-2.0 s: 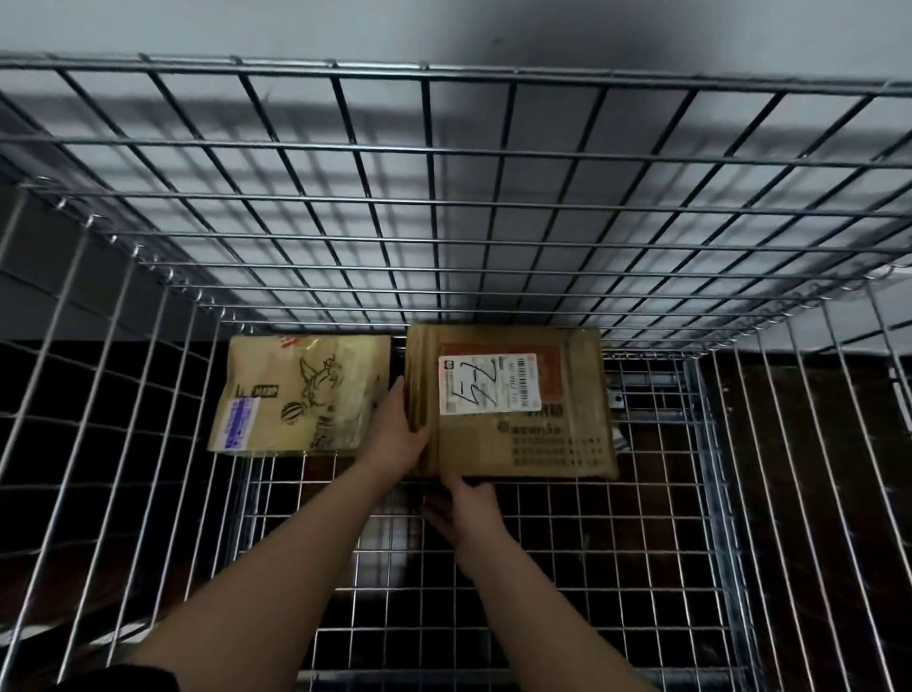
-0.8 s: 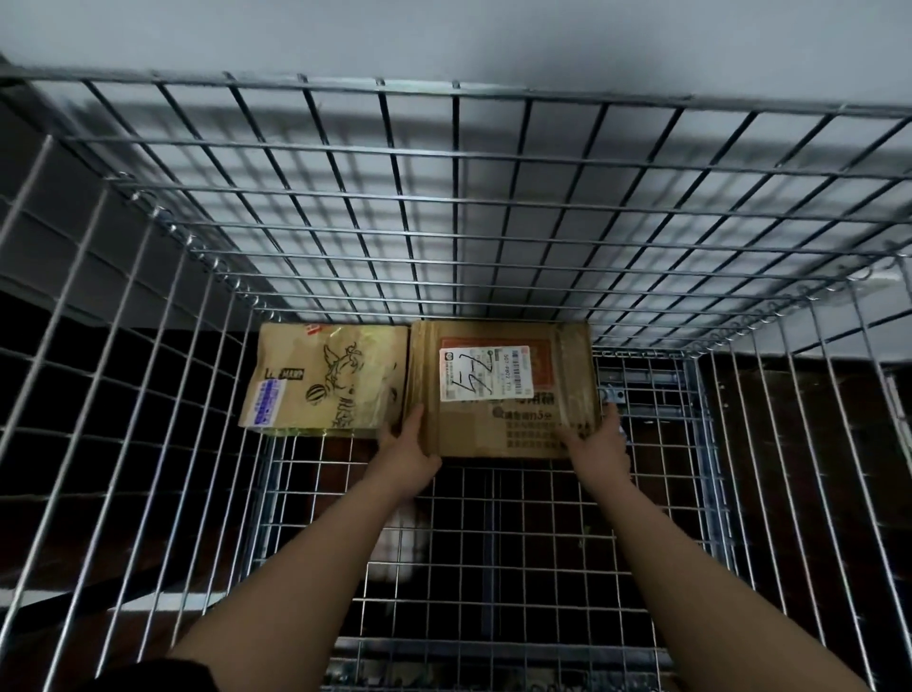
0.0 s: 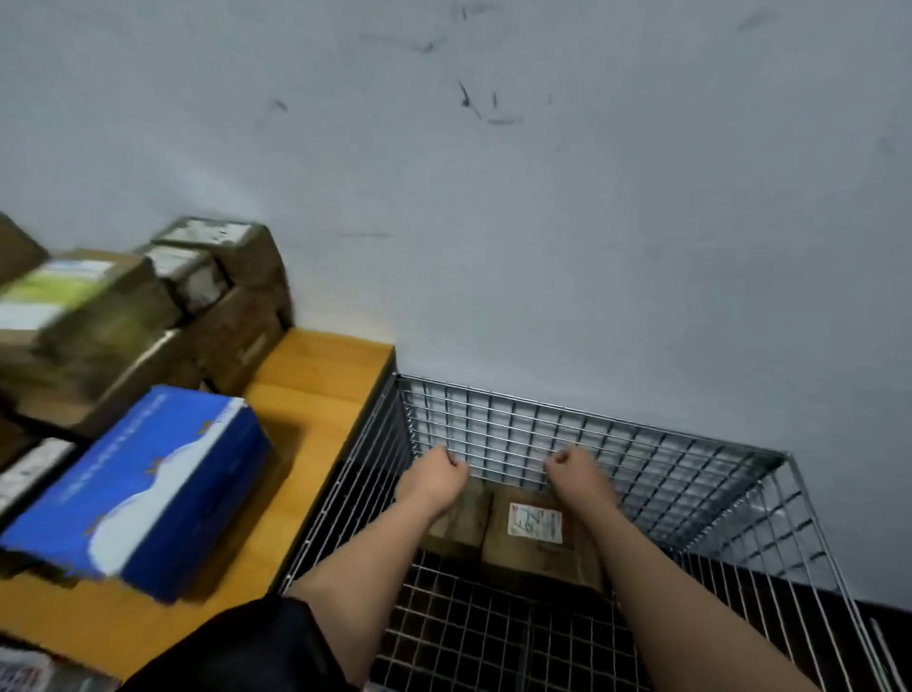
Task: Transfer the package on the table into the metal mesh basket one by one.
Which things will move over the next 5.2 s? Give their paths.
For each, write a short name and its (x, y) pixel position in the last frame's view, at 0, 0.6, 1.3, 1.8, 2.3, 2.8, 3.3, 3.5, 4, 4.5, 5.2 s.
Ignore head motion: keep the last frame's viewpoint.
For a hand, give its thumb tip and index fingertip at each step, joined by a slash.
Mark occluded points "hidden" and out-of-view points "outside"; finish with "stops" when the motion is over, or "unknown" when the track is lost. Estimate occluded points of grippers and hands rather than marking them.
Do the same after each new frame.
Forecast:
blue and white printed box: (142, 485) (142, 485) (144, 490) (162, 486) (211, 474) (362, 440) (455, 491) (470, 523) (444, 590) (420, 589) (424, 574)
left hand: (457, 456)/(449, 468) (161, 468)/(134, 466) (17, 520)/(14, 574) (51, 506)/(50, 542) (104, 470)/(84, 493) (266, 420)/(259, 423) (398, 448)/(394, 458) (418, 480)/(405, 505) (407, 568)/(380, 579) (397, 577)/(364, 594) (405, 586)/(387, 589)
right hand: (545, 456)/(543, 469) (345, 424)/(348, 432) (177, 424)/(230, 375) (183, 412)/(233, 388) (259, 391)/(294, 410) (424, 405)/(430, 436) (516, 491)/(498, 511) (522, 515)/(517, 527) (483, 572)/(488, 593) (449, 584)/(461, 588) (455, 584)/(465, 582)

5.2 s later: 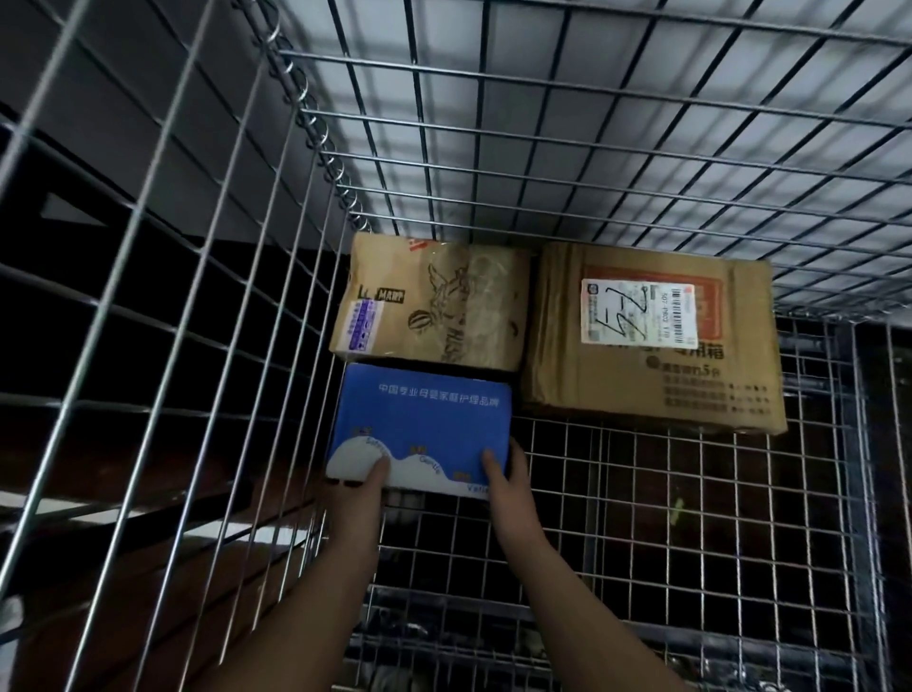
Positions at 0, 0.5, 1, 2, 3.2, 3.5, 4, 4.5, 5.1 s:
left hand: (387, 460)/(357, 461) (376, 453)/(367, 455) (408, 435)/(403, 460) unknown
right hand: (485, 449)/(499, 433) (477, 438)/(493, 427) (550, 472)/(548, 479) unknown

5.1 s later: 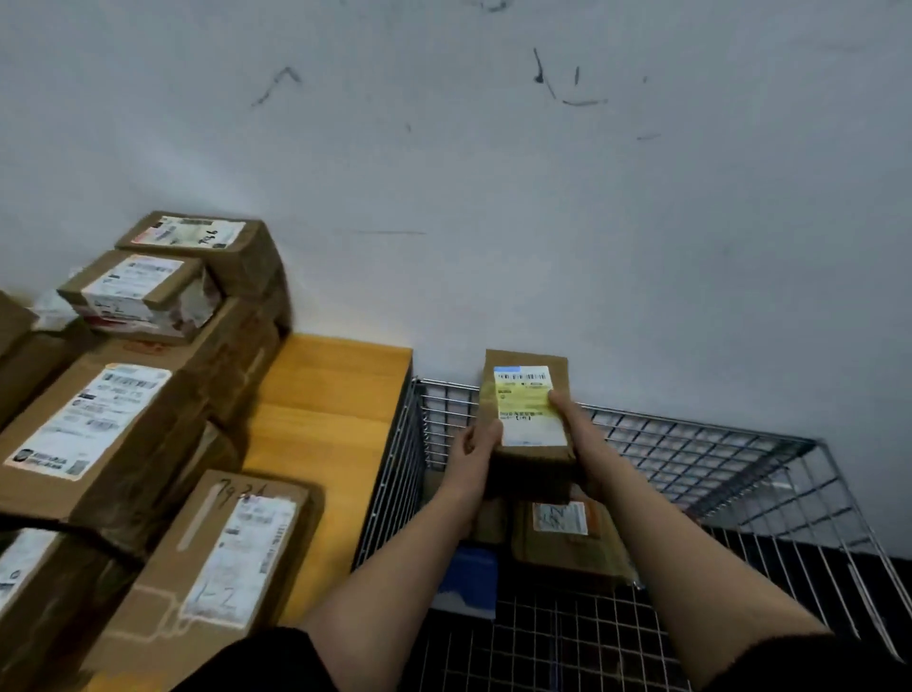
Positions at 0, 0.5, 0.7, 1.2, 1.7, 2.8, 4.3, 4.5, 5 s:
cardboard box with yellow and white label: (526, 411) (501, 489) (483, 495) (458, 491) (443, 490) stops
tall brown cardboard box with white label: (11, 321) (11, 321) (11, 321) (11, 321) (11, 321) (11, 321) outside outside (191, 191)
left hand: (503, 417)/(485, 422) (481, 500)/(465, 512) (468, 508)/(466, 519) (445, 515)/(441, 521) (432, 518)/(431, 526) (403, 408)/(414, 410) outside outside (87, 228)/outside
right hand: (541, 385)/(548, 404) (510, 491)/(517, 509) (492, 504)/(505, 512) (463, 492)/(478, 500) (452, 504)/(468, 500) (459, 401)/(459, 410) outside outside (88, 175)/(208, 152)

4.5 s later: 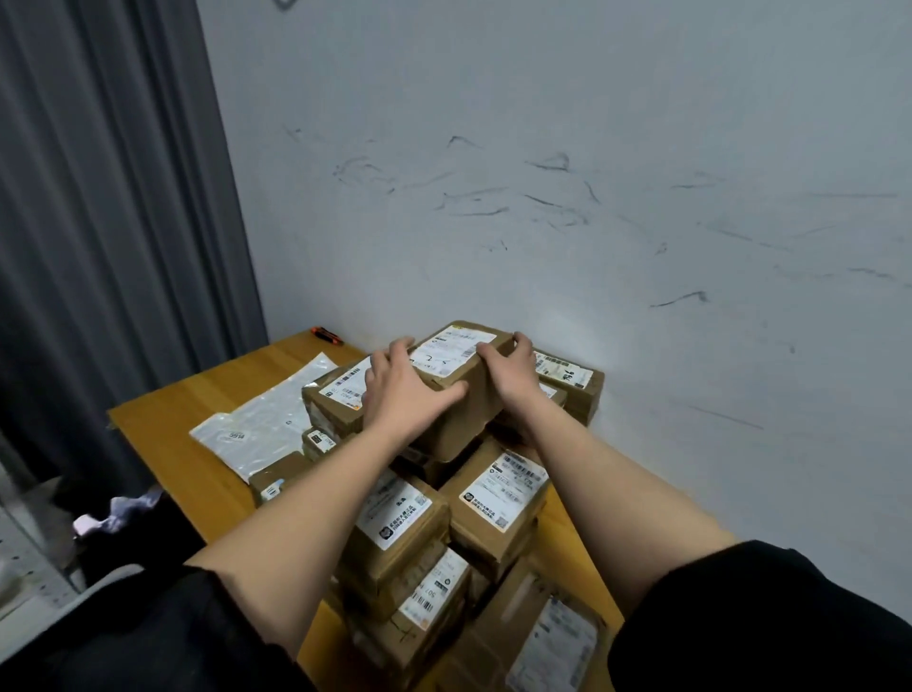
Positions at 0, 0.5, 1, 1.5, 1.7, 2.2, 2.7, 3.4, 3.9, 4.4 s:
tall brown cardboard box with white label: (459, 378) (642, 365) outside outside outside outside outside outside outside outside
left hand: (462, 382)/(408, 340) (662, 396)/(592, 329) outside (897, 678)/(827, 624) outside outside outside outside (739, 686)/outside (705, 521)/(717, 534)
right hand: (477, 343)/(512, 335) (639, 357)/(683, 349) (901, 496)/outside outside outside outside outside outside outside (756, 551)/(758, 566)

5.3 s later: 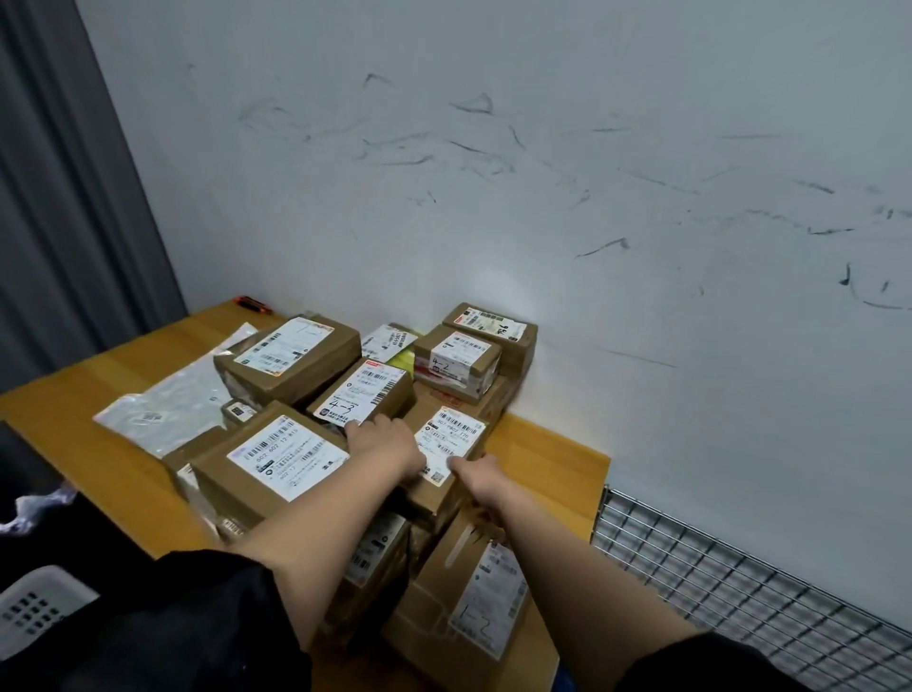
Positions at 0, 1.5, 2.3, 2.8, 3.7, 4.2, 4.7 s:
flat brown cardboard box with white shipping label: (439, 452) (783, 521) (743, 674) (711, 676) (719, 682) stops
left hand: (417, 447)/(391, 419) (788, 534)/(741, 493) (737, 684)/(709, 657) (701, 688)/(679, 663) (691, 653)/(678, 659) (674, 508)/(660, 519) (516, 409)/(506, 425)
right hand: (446, 454)/(480, 458) (829, 541)/(818, 543) (776, 691)/outside (735, 691)/(740, 690) (752, 681)/outside (734, 530)/(729, 539) (558, 426)/(557, 440)

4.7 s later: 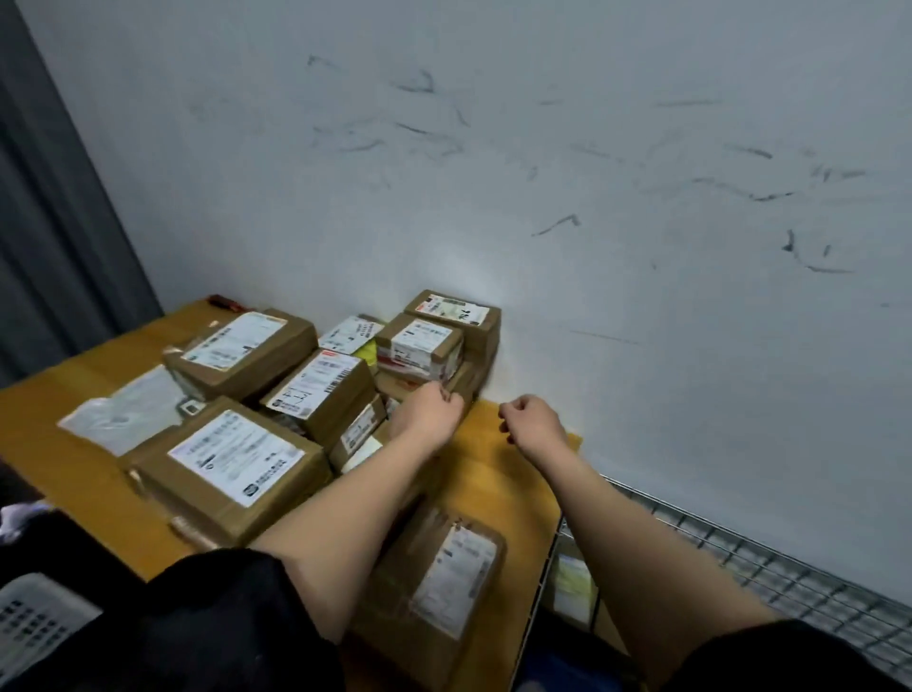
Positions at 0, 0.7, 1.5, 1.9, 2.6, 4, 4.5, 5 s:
taped brown cardboard box with large white shipping label: (231, 468) (234, 475) (210, 445) (381, 357) (856, 573) (762, 671) (758, 676) (804, 679)
left hand: (462, 390)/(454, 406) (202, 425)/(146, 426) (137, 399)/(109, 410) (325, 293)/(284, 292) (819, 567)/(761, 565) outside/(731, 668) outside/(701, 649) (710, 549)/(690, 548)
right hand: (507, 405)/(507, 418) (282, 422)/(328, 423) (278, 404)/(284, 435) (441, 344)/(428, 359) (908, 598)/(876, 593) outside outside (767, 585)/(764, 598)

